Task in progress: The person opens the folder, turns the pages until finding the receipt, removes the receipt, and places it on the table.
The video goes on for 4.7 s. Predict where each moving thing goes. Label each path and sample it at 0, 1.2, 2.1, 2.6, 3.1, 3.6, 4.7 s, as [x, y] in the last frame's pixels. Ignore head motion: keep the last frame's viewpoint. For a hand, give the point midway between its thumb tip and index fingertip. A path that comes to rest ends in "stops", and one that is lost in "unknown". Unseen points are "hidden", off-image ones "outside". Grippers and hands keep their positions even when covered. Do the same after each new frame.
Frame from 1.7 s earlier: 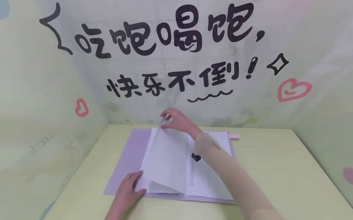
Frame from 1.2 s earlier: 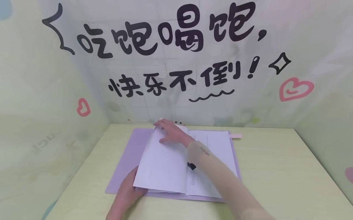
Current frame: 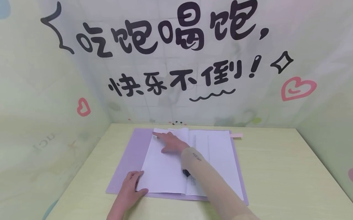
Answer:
white paper page: [215, 156] [215, 156] [215, 156] [215, 156] [215, 156] [215, 156] [227, 172]
right hand: [153, 143] [154, 147] [158, 135] [191, 123] [220, 128] [223, 137] [224, 141]

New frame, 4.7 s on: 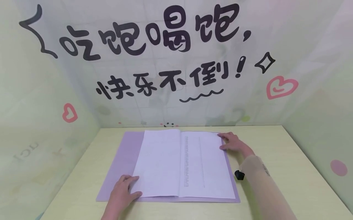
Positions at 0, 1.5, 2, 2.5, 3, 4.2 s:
white paper page: [204, 164] [196, 157] [195, 154] [192, 149] [182, 143] [160, 152]
right hand: [213, 141] [212, 139] [213, 135] [209, 125] [191, 115] [155, 117]

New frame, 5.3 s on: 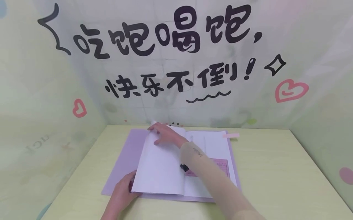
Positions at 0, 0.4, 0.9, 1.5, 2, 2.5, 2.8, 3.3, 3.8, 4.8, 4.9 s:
right hand: [146, 136] [147, 140] [149, 143] [149, 146] [149, 147] [149, 147] [150, 147] [158, 141] [188, 139] [220, 167] [220, 167]

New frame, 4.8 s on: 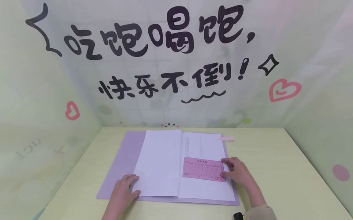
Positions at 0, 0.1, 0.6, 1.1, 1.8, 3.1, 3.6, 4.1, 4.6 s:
pink receipt: [204, 169] [204, 169] [204, 169] [205, 169] [204, 168] [245, 153] [250, 151] [252, 151] [253, 152]
right hand: [216, 167] [216, 167] [216, 168] [216, 168] [217, 163] [255, 152] [260, 149] [263, 149] [263, 151]

